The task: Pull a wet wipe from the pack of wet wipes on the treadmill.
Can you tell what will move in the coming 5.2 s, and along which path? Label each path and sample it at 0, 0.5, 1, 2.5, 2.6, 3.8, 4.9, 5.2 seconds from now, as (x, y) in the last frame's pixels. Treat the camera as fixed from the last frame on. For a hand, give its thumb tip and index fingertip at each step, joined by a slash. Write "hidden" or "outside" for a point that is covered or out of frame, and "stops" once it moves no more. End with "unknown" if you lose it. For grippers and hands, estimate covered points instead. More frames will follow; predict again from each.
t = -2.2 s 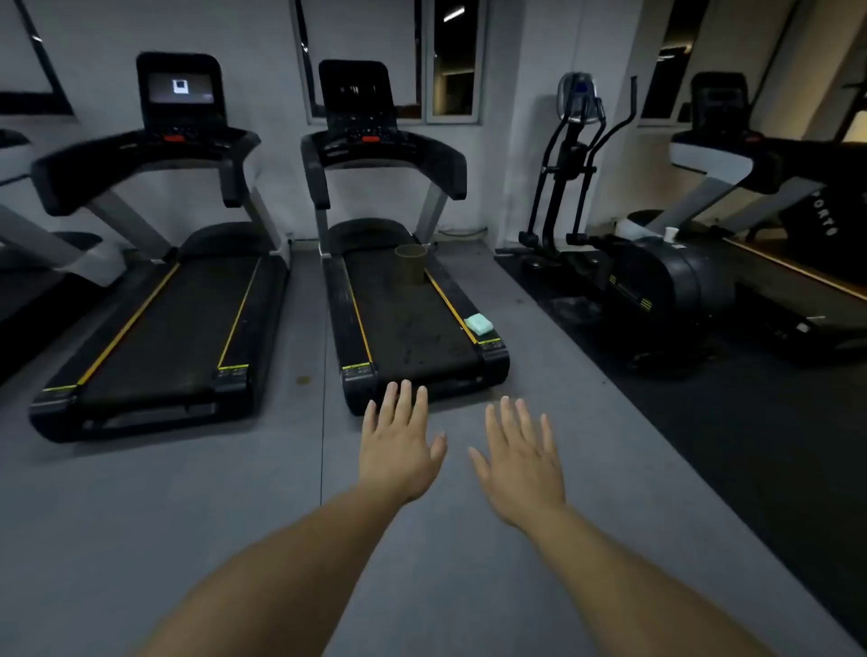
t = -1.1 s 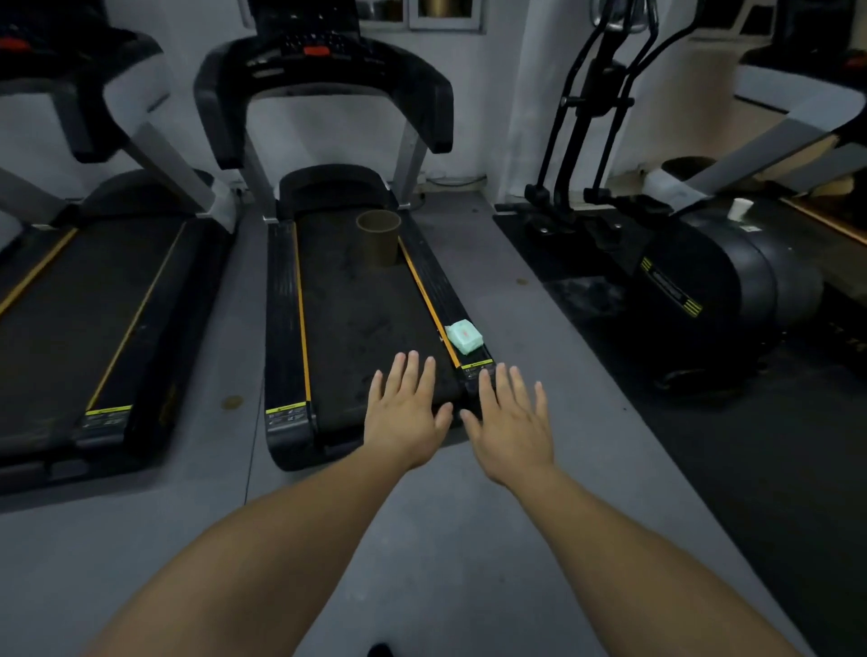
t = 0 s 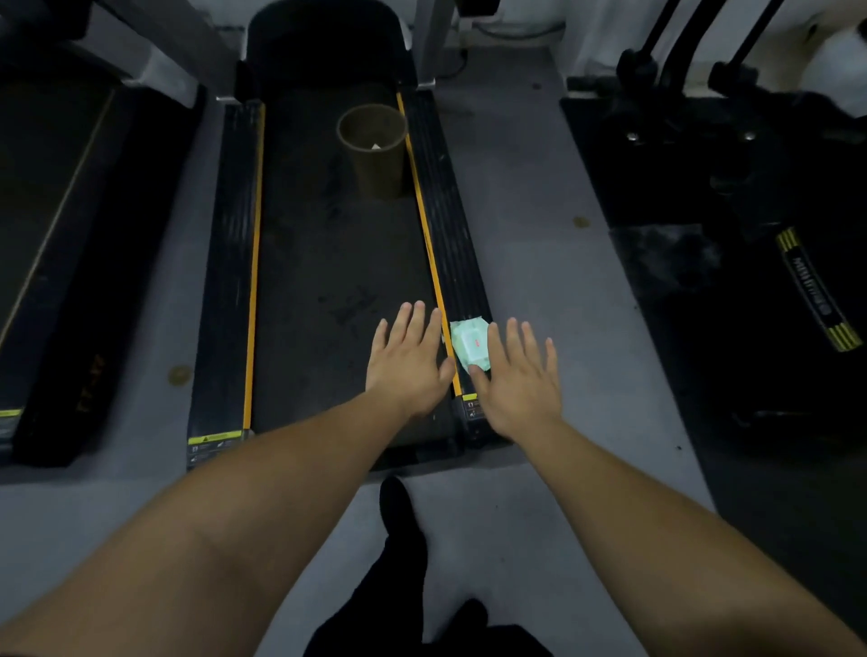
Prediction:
left hand: (451, 352)/(433, 306) (454, 328)/(445, 289) (474, 358)/(457, 322) (476, 364)/(457, 325) (475, 365)/(457, 325) (477, 359)/(464, 328) stops
right hand: (475, 365)/(498, 325) (479, 330)/(496, 316) (471, 354)/(486, 340) (472, 338)/(475, 339) (471, 336)/(476, 341) (477, 349)/(480, 348) (473, 342)/(476, 347) (470, 343)/(477, 349)

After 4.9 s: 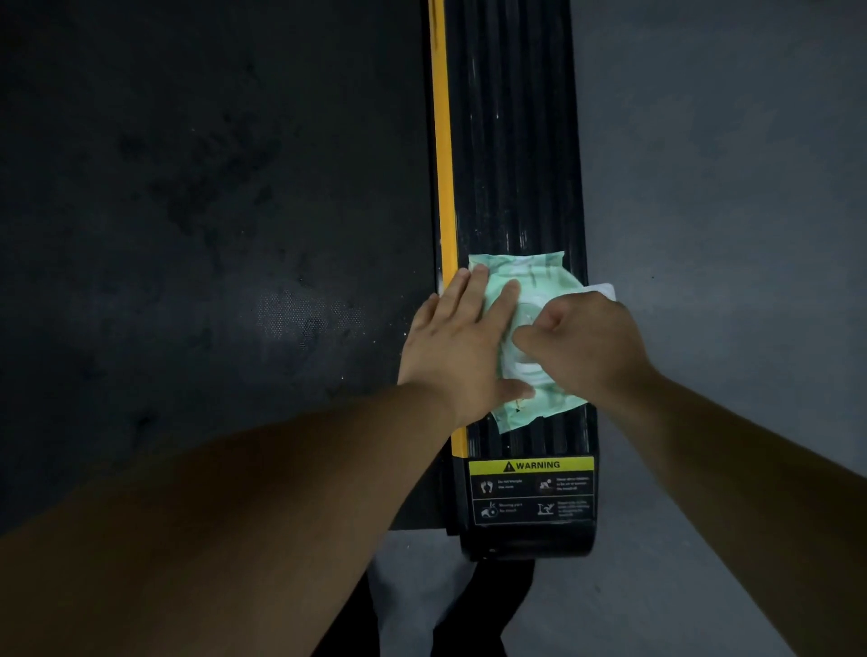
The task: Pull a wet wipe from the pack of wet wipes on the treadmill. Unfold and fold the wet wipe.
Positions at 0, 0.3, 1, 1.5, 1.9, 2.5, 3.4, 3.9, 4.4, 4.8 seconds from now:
green pack of wet wipes: (518, 339) (519, 333) (523, 339) (531, 343) (546, 344) (558, 317) (806, 498) stops
white wet wipe: hidden hidden hidden (559, 305) (671, 330) (514, 373) (679, 296) hidden hidden hidden
left hand: (533, 382)/(510, 273) (531, 380)/(511, 273) (530, 378)/(512, 273) (533, 379)/(510, 278) (536, 315)/(512, 286) (462, 292)/(480, 276) (662, 283)/(647, 309) unknown
right hand: (526, 327)/(534, 343) (517, 324)/(534, 342) (534, 328)/(544, 348) (579, 325)/(593, 353) (704, 330)/(701, 359) (531, 360)/(547, 393) (640, 348)/(666, 375) unknown

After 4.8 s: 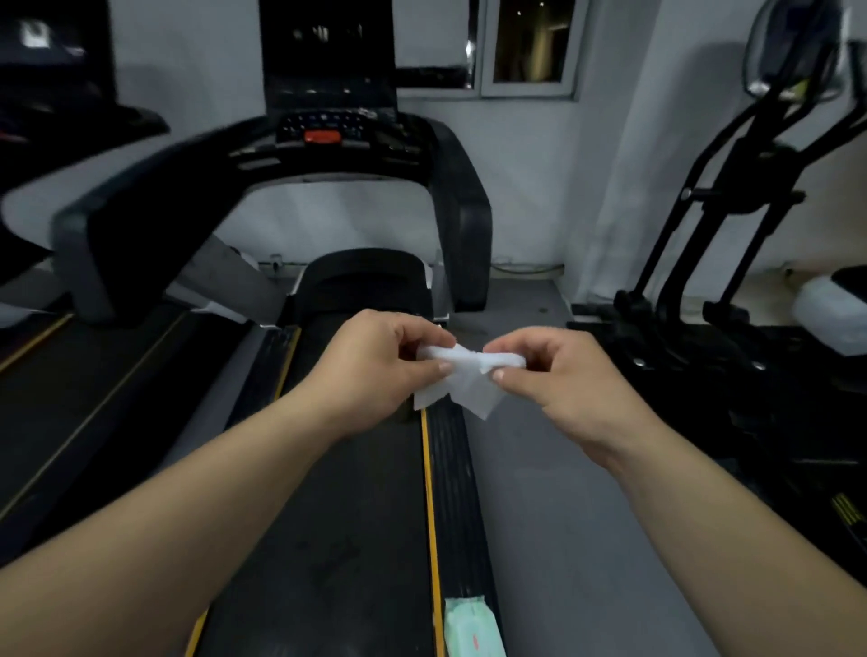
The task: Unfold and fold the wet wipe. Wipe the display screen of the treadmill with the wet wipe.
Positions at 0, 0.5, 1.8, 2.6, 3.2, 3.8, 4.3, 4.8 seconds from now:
white wet wipe: (469, 375) (183, 311) (246, 77) outside outside (291, 12) (298, 32) (284, 12)
left hand: (451, 361)/(458, 343) (155, 317)/(162, 314) (221, 71)/(216, 70) outside outside (269, 27)/outside (270, 53)/(265, 17) (273, 63)/(267, 28)
right hand: (489, 373)/(482, 358) (215, 283)/(196, 282) (257, 66)/(253, 70) outside outside (294, 11)/(290, 10) (300, 31)/(298, 31) (285, 13)/(284, 12)

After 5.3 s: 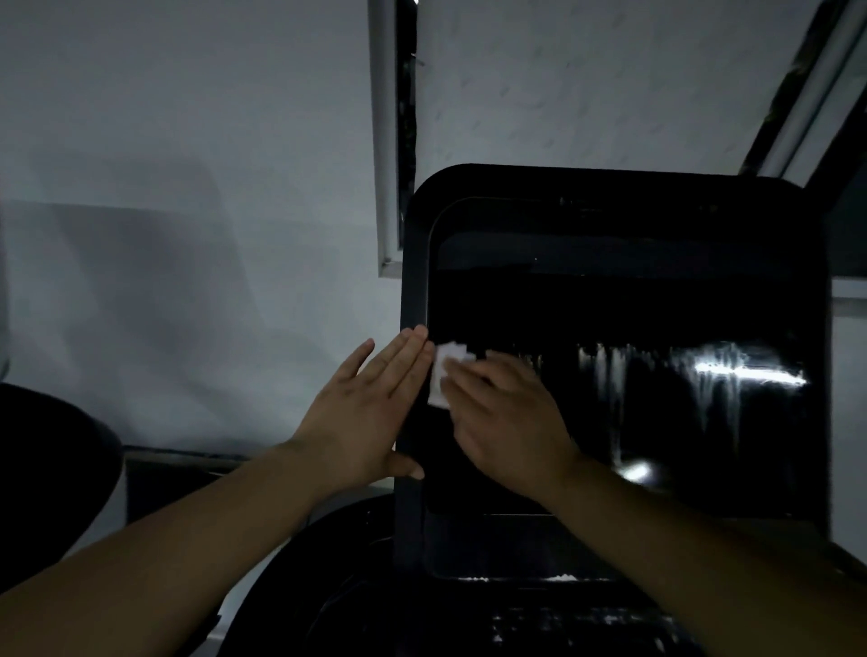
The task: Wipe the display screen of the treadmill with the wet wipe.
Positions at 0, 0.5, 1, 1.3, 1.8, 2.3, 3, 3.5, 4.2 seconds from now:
white wet wipe: (448, 371) (459, 341) (460, 385) (459, 424) (481, 340) (494, 415) (522, 418) (535, 367) (546, 456)
left hand: (422, 475)/(421, 345) (422, 478)/(421, 345) (420, 480)/(422, 345) (420, 481)/(421, 346) (424, 478)/(425, 343) (420, 482)/(425, 344) (420, 484)/(425, 343) (462, 487)/(461, 352) (490, 462)/(482, 336)
right hand: (459, 409)/(448, 383) (471, 362)/(467, 348) (475, 403)/(468, 390) (474, 440)/(473, 432) (492, 365)/(488, 351) (510, 444)/(504, 422) (539, 446)/(530, 430) (553, 403)/(543, 375) (559, 486)/(552, 471)

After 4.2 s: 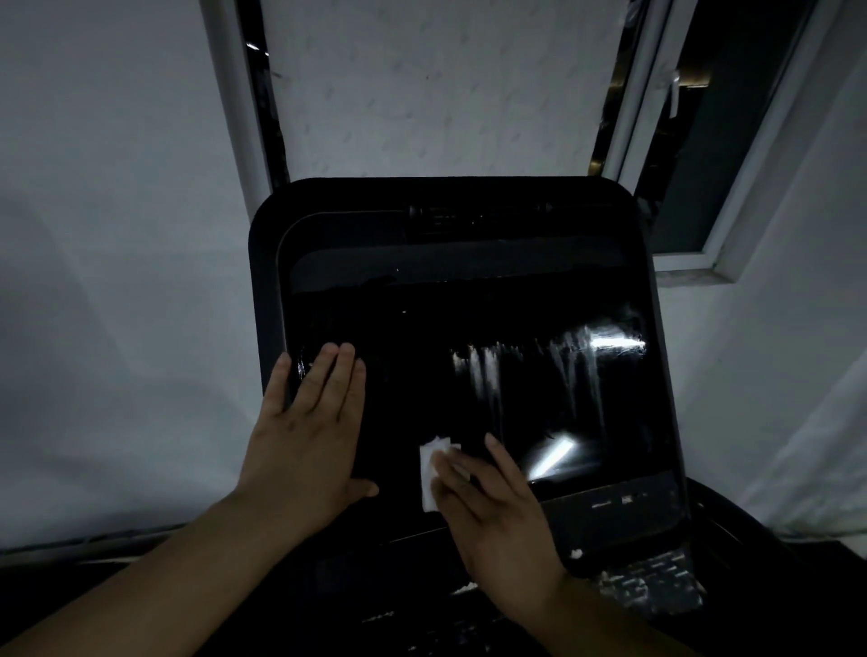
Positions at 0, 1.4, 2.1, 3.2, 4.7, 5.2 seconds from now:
white wet wipe: (435, 469) (415, 317) (442, 295) (455, 303) (481, 441) (484, 326)
left hand: (378, 488)/(352, 358) (388, 470)/(362, 348) (389, 465)/(362, 344) (431, 457)/(412, 342) (446, 458)/(416, 340) (456, 459)/(433, 342)
right hand: (450, 496)/(443, 482) (439, 347)/(430, 333) (445, 333)/(447, 310) (467, 333)/(461, 311) (497, 469)/(486, 451) (495, 349)/(490, 334)

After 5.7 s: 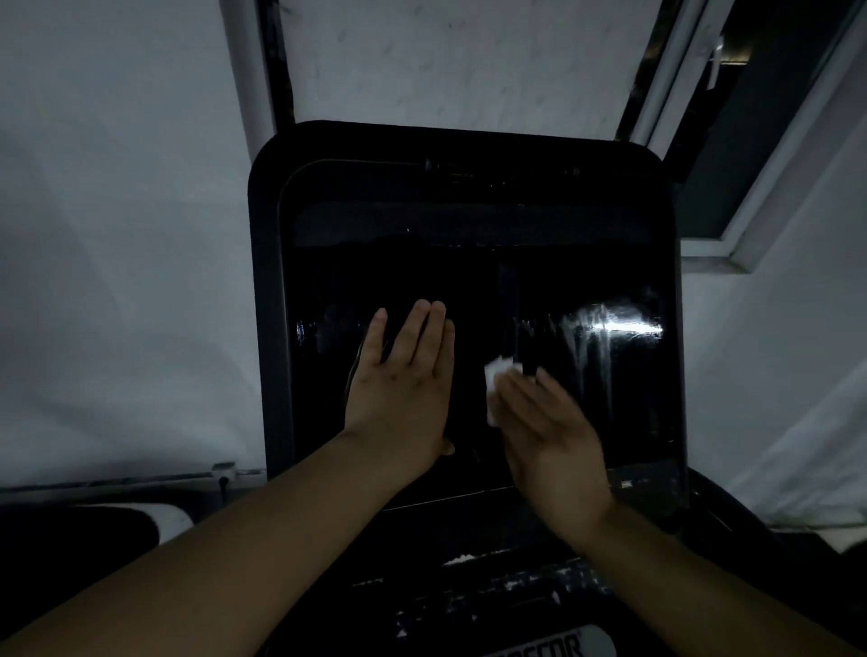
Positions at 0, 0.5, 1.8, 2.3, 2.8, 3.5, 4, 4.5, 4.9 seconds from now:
white wet wipe: (500, 383) (512, 325) (517, 299) (536, 365) (544, 403) (561, 361) (573, 385) (577, 294) (590, 424)
left hand: (456, 432)/(442, 309) (456, 431)/(442, 309) (491, 416)/(475, 299) (491, 419)/(476, 299) (522, 414)/(504, 294) stops
right hand: (513, 416)/(503, 392) (523, 354)/(516, 335) (532, 328)/(521, 311) (551, 396)/(539, 372) (562, 430)/(546, 409) (574, 393)/(564, 372) (589, 420)/(573, 400) (590, 322)/(578, 306) (603, 456)/(586, 435)

